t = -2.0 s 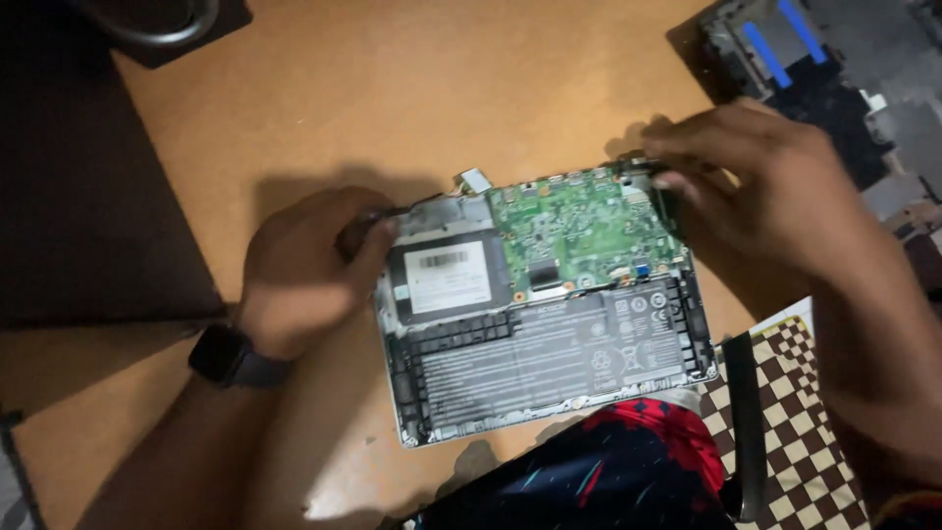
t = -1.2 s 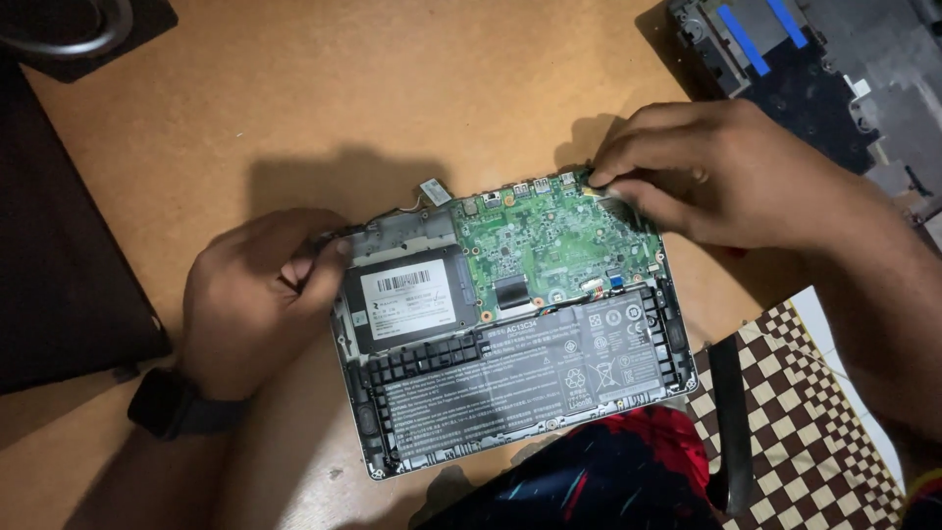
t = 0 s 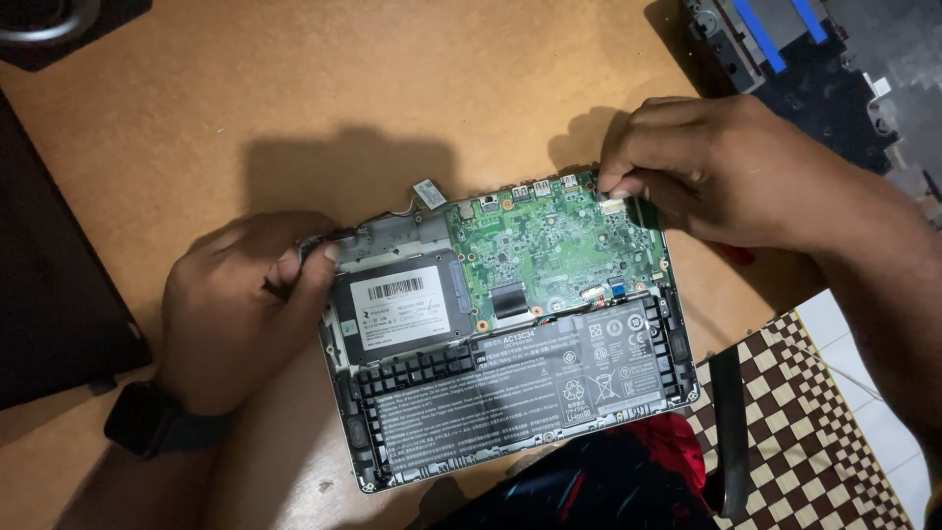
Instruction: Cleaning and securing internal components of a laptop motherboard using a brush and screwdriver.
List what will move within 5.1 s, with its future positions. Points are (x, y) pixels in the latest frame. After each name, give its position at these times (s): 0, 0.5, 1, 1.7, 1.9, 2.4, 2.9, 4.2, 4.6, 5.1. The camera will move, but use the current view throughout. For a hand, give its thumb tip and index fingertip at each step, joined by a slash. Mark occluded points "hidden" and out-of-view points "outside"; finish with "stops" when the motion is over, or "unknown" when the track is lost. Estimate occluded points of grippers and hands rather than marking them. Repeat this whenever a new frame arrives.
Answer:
opened laptop with exposed motherboard: (503, 327) (505, 325) (518, 326) (529, 328) (531, 329) (527, 333) (533, 332) (514, 331) (517, 332) (523, 330)
black laptop bottom cover with blue strips: (854, 81) (854, 81) (854, 81) (854, 81) (854, 81) (854, 81) (892, 74) outside outside outside
left hand: (322, 239)/(335, 245) (325, 239)/(338, 243) (597, 211)/(615, 162) (610, 173)/(605, 187) (606, 177)/(605, 185) (602, 181)/(603, 180) (605, 175)/(599, 187) (593, 182)/(593, 184) (597, 184)/(594, 189) (601, 185)/(597, 187)
right hand: (623, 191)/(605, 189) (624, 188)/(600, 187) (627, 171)/(620, 161) (845, 115)/(845, 102) (798, 234)/(811, 219) (695, 241)/(709, 230) (803, 224)/(819, 203) outside outside outside

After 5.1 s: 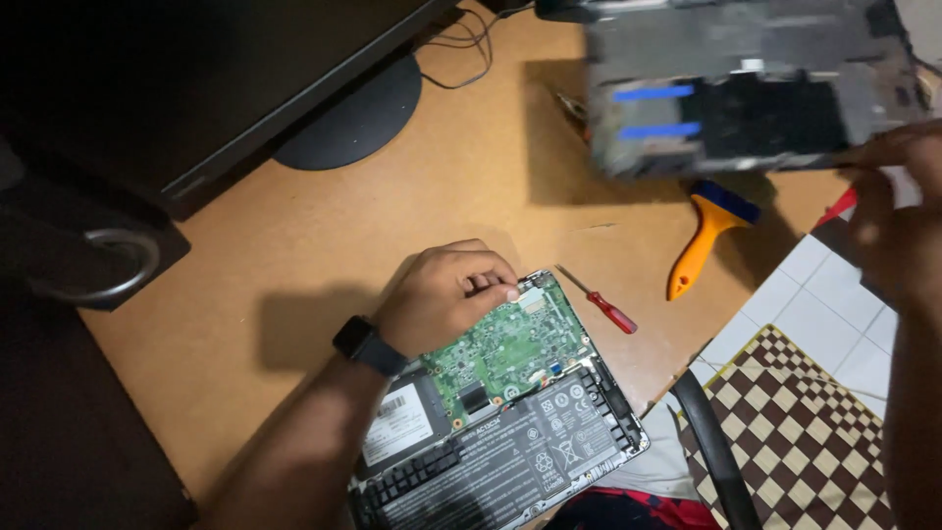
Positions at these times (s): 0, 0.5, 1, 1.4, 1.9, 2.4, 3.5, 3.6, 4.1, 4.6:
black laptop bottom cover with blue strips: (751, 74) (473, 135) (387, 155) (395, 157) stops
orange and blue paintbrush: (712, 225) (712, 225) (712, 225) (712, 225) (712, 225) (713, 239) (583, 265) (610, 237) (585, 292) (627, 266)
left hand: (512, 292)/(512, 293) (507, 290)/(509, 292) (495, 290)/(496, 293) (502, 288)/(503, 289) (506, 287)/(505, 290) (508, 282)/(507, 286) (508, 273)/(503, 287) (507, 272)/(498, 287) (486, 271)/(515, 264) (511, 294)/(523, 282)
right hand: (866, 163)/(848, 163) (583, 153)/(581, 160) (476, 183)/(480, 181) (596, 160)/(592, 149) (665, 313)/(673, 257) (732, 301)/(697, 264) (644, 281)/(614, 278) (654, 271)/(636, 271) (633, 312)/(614, 305) (670, 278)/(662, 272)

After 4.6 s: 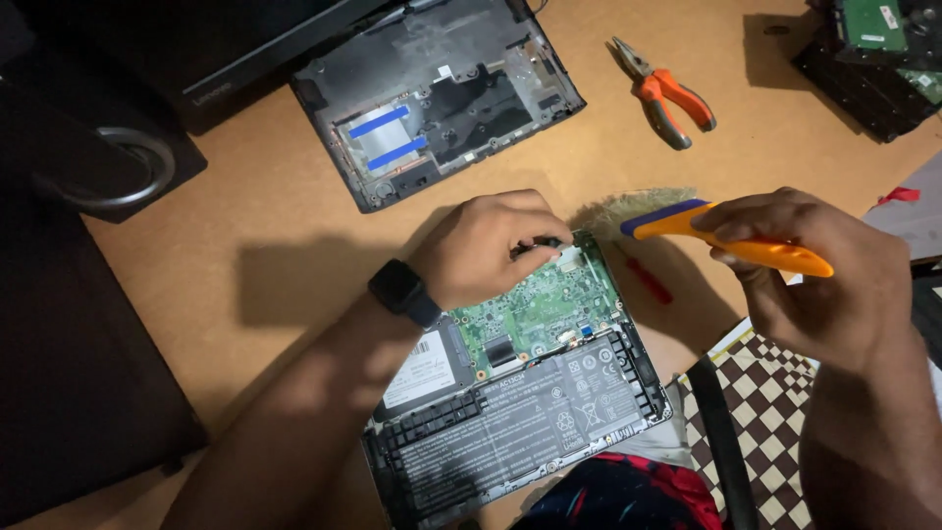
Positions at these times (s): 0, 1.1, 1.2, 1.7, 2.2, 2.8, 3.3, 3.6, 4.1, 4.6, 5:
opened laptop with exposed motherboard: (506, 368) (511, 369) (510, 372) (507, 371) (509, 371) (509, 373) (508, 369) (508, 369) (510, 364) (511, 364) (515, 347)
orange and blue paintbrush: (704, 228) (593, 267) (645, 240) (618, 271) (762, 191) (753, 210) (751, 208) (744, 202) (738, 188) (729, 174) (737, 166)
left hand: (555, 250)/(568, 239) (540, 233)/(522, 241) (544, 228)/(534, 246) (527, 230)/(521, 242) (544, 232)/(555, 235) (567, 251)/(554, 256) (562, 252)/(566, 245) (558, 243)/(556, 248) (558, 242)/(577, 253) (563, 260)/(575, 247) (563, 246)/(592, 241)
right hand: (738, 248)/(731, 241) (647, 300)/(675, 294) (678, 255)/(705, 259) (677, 290)/(670, 275) (786, 222)/(800, 225) (713, 271)/(740, 230) (708, 274)/(727, 228) (710, 271)/(729, 229) (711, 270)/(728, 226) (712, 265)/(730, 225) (719, 269)/(729, 225)

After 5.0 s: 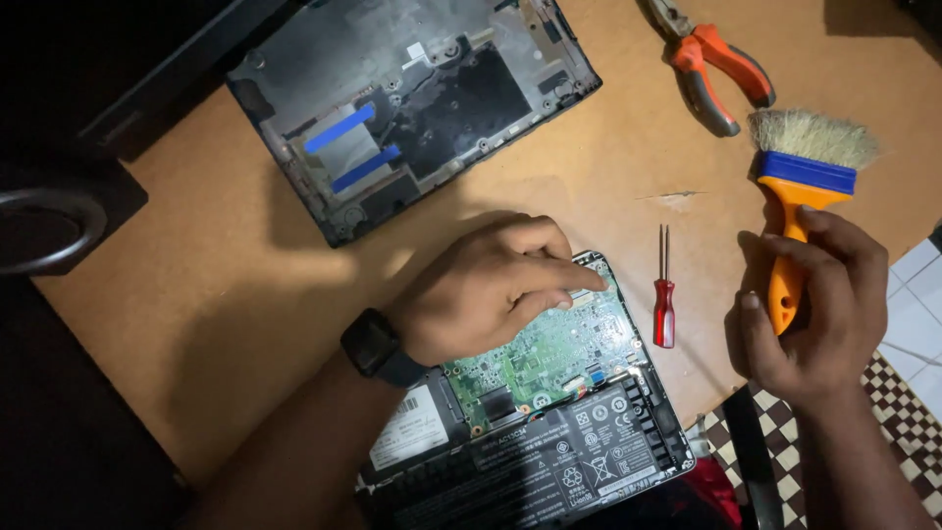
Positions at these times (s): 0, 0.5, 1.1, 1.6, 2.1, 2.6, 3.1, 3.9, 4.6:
orange and blue paintbrush: (801, 203) (802, 202) (801, 210) (798, 208) (798, 204) (797, 200) (799, 210) (776, 222) (776, 222)
left hand: (566, 287)/(601, 287) (570, 291)/(581, 285) (571, 300)/(580, 290) (571, 297)/(580, 288) (563, 288)/(595, 286) (568, 287)/(581, 284) (567, 288)/(584, 281) (560, 288)/(579, 289) (559, 292)/(578, 287)
right hand: (760, 293)/(777, 241) (762, 297)/(774, 240) (766, 303)/(776, 247) (764, 294)/(775, 244) (762, 295)/(775, 242) (761, 294)/(766, 240) (747, 305)/(763, 243) (686, 312)/(674, 295) (677, 293)/(670, 265)

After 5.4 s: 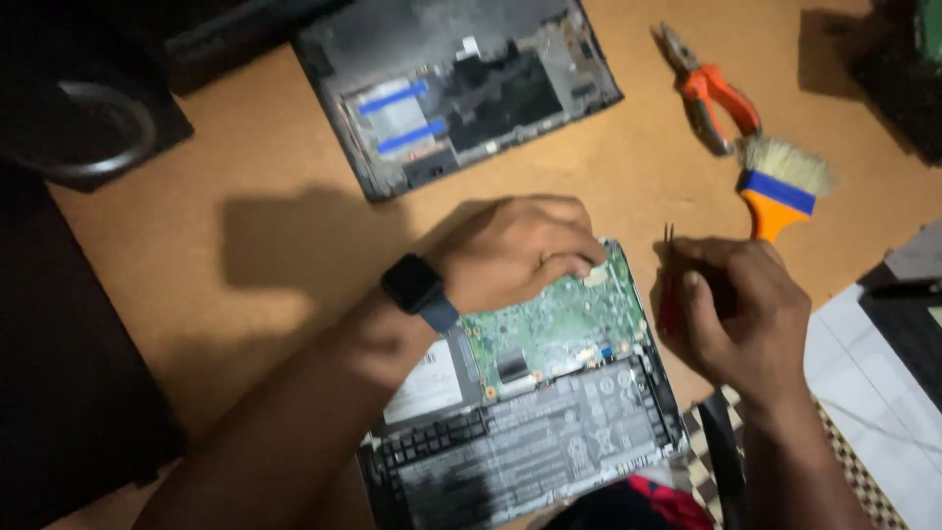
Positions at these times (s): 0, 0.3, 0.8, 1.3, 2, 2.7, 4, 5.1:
left hand: (583, 263)/(601, 264) (578, 255)/(599, 261) (577, 262)/(607, 264) (556, 246)/(617, 266) (566, 259)/(593, 272) (582, 273)/(591, 272) (594, 278)/(587, 277) (592, 276)/(588, 274)
right hand: (695, 271)/(679, 251) (698, 271)/(680, 251) (698, 273)/(680, 254) (697, 273)/(681, 256) (694, 273)/(684, 258) (696, 273)/(680, 256) (692, 273)/(678, 257) (763, 261)/(772, 230)

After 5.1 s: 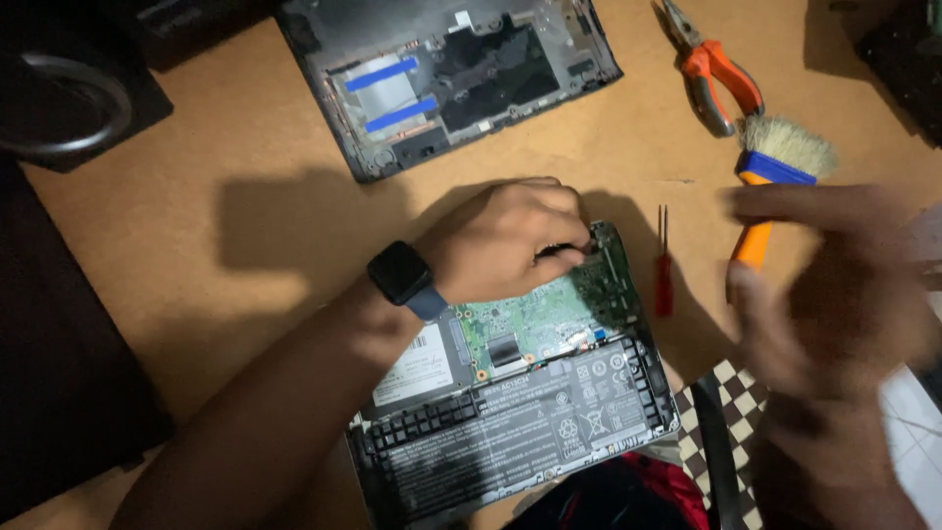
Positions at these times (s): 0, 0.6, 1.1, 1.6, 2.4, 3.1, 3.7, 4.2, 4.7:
left hand: (585, 258)/(581, 256) (580, 252)/(581, 255) (556, 240)/(581, 254) (560, 237)/(577, 246) (569, 253)/(575, 246) (566, 251)/(569, 243) (566, 249)/(566, 243) (566, 245)/(572, 246) (551, 276)/(555, 284)
right hand: (760, 243)/(771, 211) (606, 263)/(606, 250) (590, 262)/(600, 249) (598, 261)/(592, 252) (596, 249)/(590, 253) (595, 246)/(592, 255) (606, 245)/(590, 257) (612, 274)/(590, 261) (637, 320)/(643, 266)

